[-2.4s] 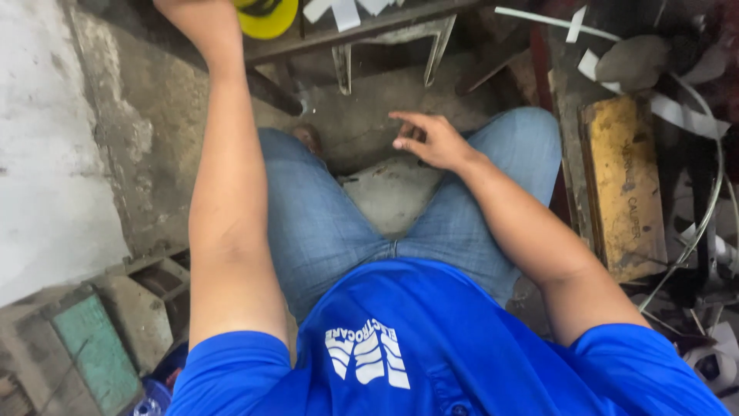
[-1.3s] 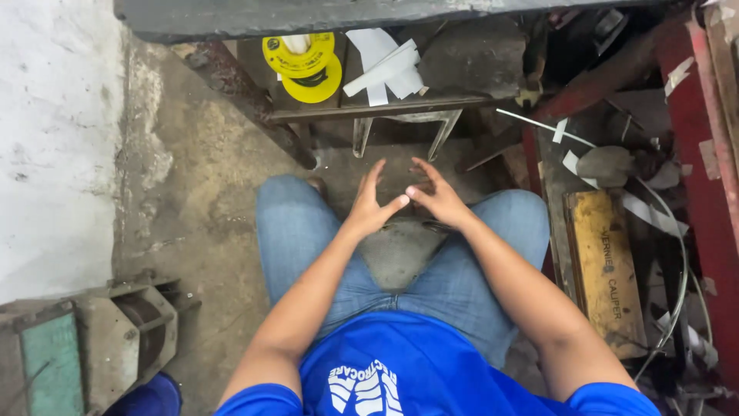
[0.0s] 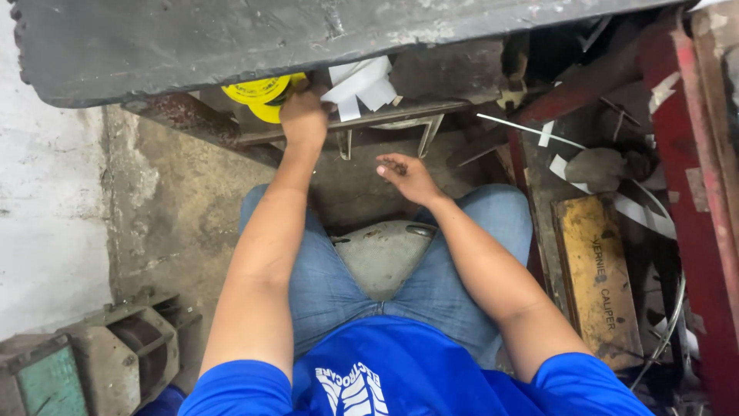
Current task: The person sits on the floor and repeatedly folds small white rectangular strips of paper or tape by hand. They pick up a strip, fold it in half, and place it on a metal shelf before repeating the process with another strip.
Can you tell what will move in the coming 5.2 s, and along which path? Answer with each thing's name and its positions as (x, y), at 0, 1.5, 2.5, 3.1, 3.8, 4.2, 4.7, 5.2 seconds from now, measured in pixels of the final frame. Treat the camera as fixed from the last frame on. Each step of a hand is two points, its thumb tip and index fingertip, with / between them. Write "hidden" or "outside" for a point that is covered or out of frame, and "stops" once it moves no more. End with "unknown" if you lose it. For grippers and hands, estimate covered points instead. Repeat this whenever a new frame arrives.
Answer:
white paper strip: hidden (376, 210) (374, 227) stops
left hand: (334, 103)/(325, 96) (361, 202)/(358, 196) (372, 228)/(374, 222) (372, 229)/(373, 225) (369, 228)/(373, 226) (371, 229)/(374, 226) (371, 227)/(373, 223) (364, 226)/(367, 222)
right hand: (378, 171)/(377, 158) (374, 222)/(374, 209) (376, 232)/(378, 229) (373, 230)/(378, 231) stops

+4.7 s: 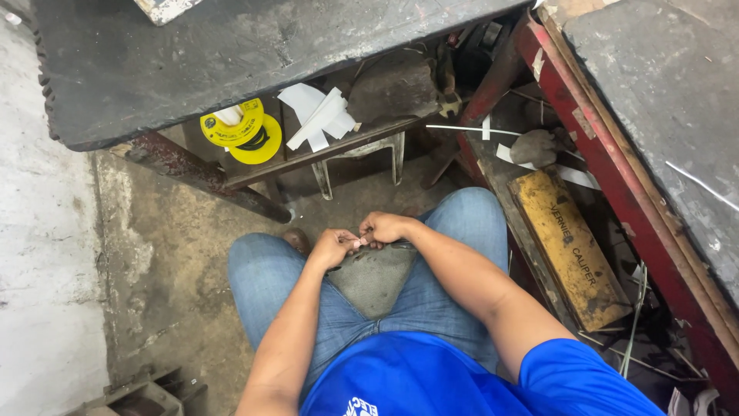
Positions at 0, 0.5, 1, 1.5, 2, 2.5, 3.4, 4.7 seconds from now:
white paper strip: (359, 242) (357, 242) (351, 242) (351, 241) (352, 240) (355, 237) (354, 227) (350, 226)
left hand: (359, 245)/(360, 240) (353, 245)/(354, 241) (344, 247)/(346, 243) (342, 246)/(343, 241) (342, 245)/(341, 240) (338, 242)/(337, 238) (342, 236)/(342, 227) (342, 230)/(343, 227)
right hand: (359, 243)/(365, 245) (357, 244)/(362, 246) (358, 240)/(361, 244) (359, 240)/(362, 243) (362, 239)/(364, 242) (375, 233)/(379, 234) (366, 222)/(363, 214) (357, 229)/(356, 230)

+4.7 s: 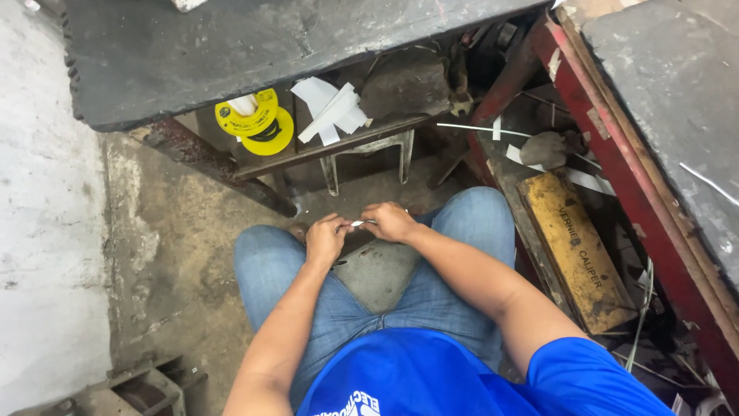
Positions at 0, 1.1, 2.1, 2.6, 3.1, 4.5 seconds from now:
white paper strip: (357, 223) (359, 205) (359, 211) (352, 217) (354, 221) (214, 111)
left hand: (349, 226)/(350, 223) (354, 213)/(352, 205) (349, 217)/(348, 213) (352, 219)/(352, 213) (353, 222)/(351, 223) (221, 111)/(217, 112)
right hand: (364, 226)/(363, 226) (364, 212)/(360, 201) (361, 214)/(360, 205) (364, 217)/(366, 214) (358, 221)/(362, 220) (369, 201)/(366, 195)

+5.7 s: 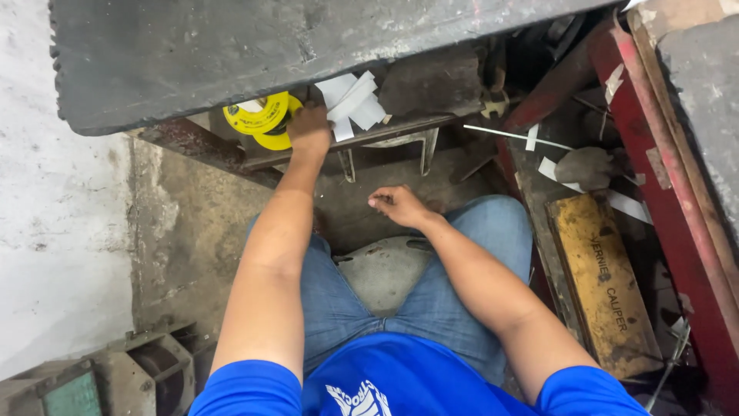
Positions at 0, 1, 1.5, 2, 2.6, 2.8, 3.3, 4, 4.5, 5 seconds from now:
white paper strip: hidden (364, 205) (372, 226) (371, 226) (374, 228) (366, 230) (381, 253) (381, 253) (383, 249) (380, 243)
left hand: (332, 127)/(324, 116) (381, 228)/(376, 222) (363, 220)/(359, 214) (367, 221)/(358, 220) (361, 226)/(353, 209) (361, 222)/(358, 210) (380, 255)/(384, 253) (378, 255)/(381, 256) (379, 253)/(380, 247) (375, 247)/(376, 240)
right hand: (371, 202)/(369, 200) (374, 210)/(371, 208) (382, 227)/(379, 225) (375, 236)/(375, 224) (372, 237)/(369, 228) (373, 236)/(371, 230) (381, 256)/(382, 256) (381, 256)/(386, 257) (385, 252)/(390, 253) (386, 246)/(390, 247)

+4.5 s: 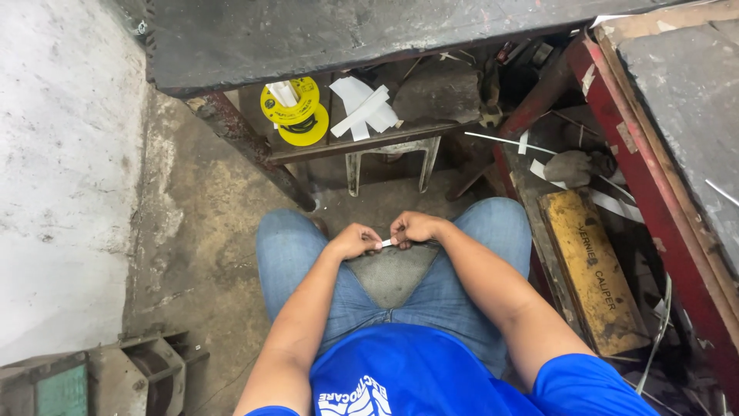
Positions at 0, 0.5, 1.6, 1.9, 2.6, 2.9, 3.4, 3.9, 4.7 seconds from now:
white paper strip: (387, 243) (385, 236) (389, 233) (389, 228) (380, 218) (383, 218) (379, 215) (377, 207) (381, 213)
left hand: (383, 247)/(384, 242) (379, 241)/(380, 235) (371, 236)/(374, 233) (369, 234)/(371, 230) (375, 224)/(377, 217) (376, 223)/(378, 218) (374, 217)/(374, 219) (371, 216)/(370, 202) (377, 217)/(377, 217)
right hand: (390, 244)/(395, 245) (391, 238)/(395, 239) (401, 229)/(405, 235) (407, 223)/(411, 228) (385, 223)/(382, 215) (385, 222)/(384, 217) (388, 217)/(389, 218) (389, 211)/(386, 203) (383, 215)/(383, 213)

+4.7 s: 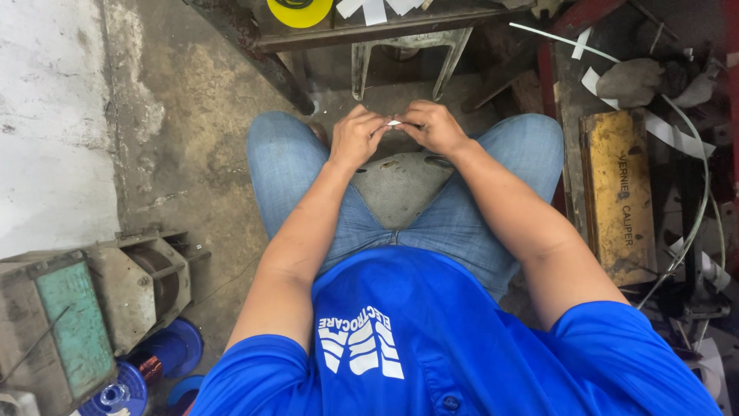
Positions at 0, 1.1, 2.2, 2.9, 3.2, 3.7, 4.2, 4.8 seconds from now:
white paper strip: (393, 122) (389, 123) (391, 102) (392, 102) (391, 100) (400, 99) outside outside
left hand: (388, 128)/(388, 128) (388, 126)/(388, 127) (361, 114)/(359, 101) (360, 111)/(359, 106) (363, 111)/(359, 99) (364, 111)/(369, 112) (355, 101)/(355, 93) (356, 99)/(355, 88)
right hand: (396, 126)/(396, 123) (399, 125)/(402, 126) (424, 102)/(427, 92) (424, 102)/(427, 90) (424, 102)/(427, 90) (433, 79)/(433, 91) outside outside

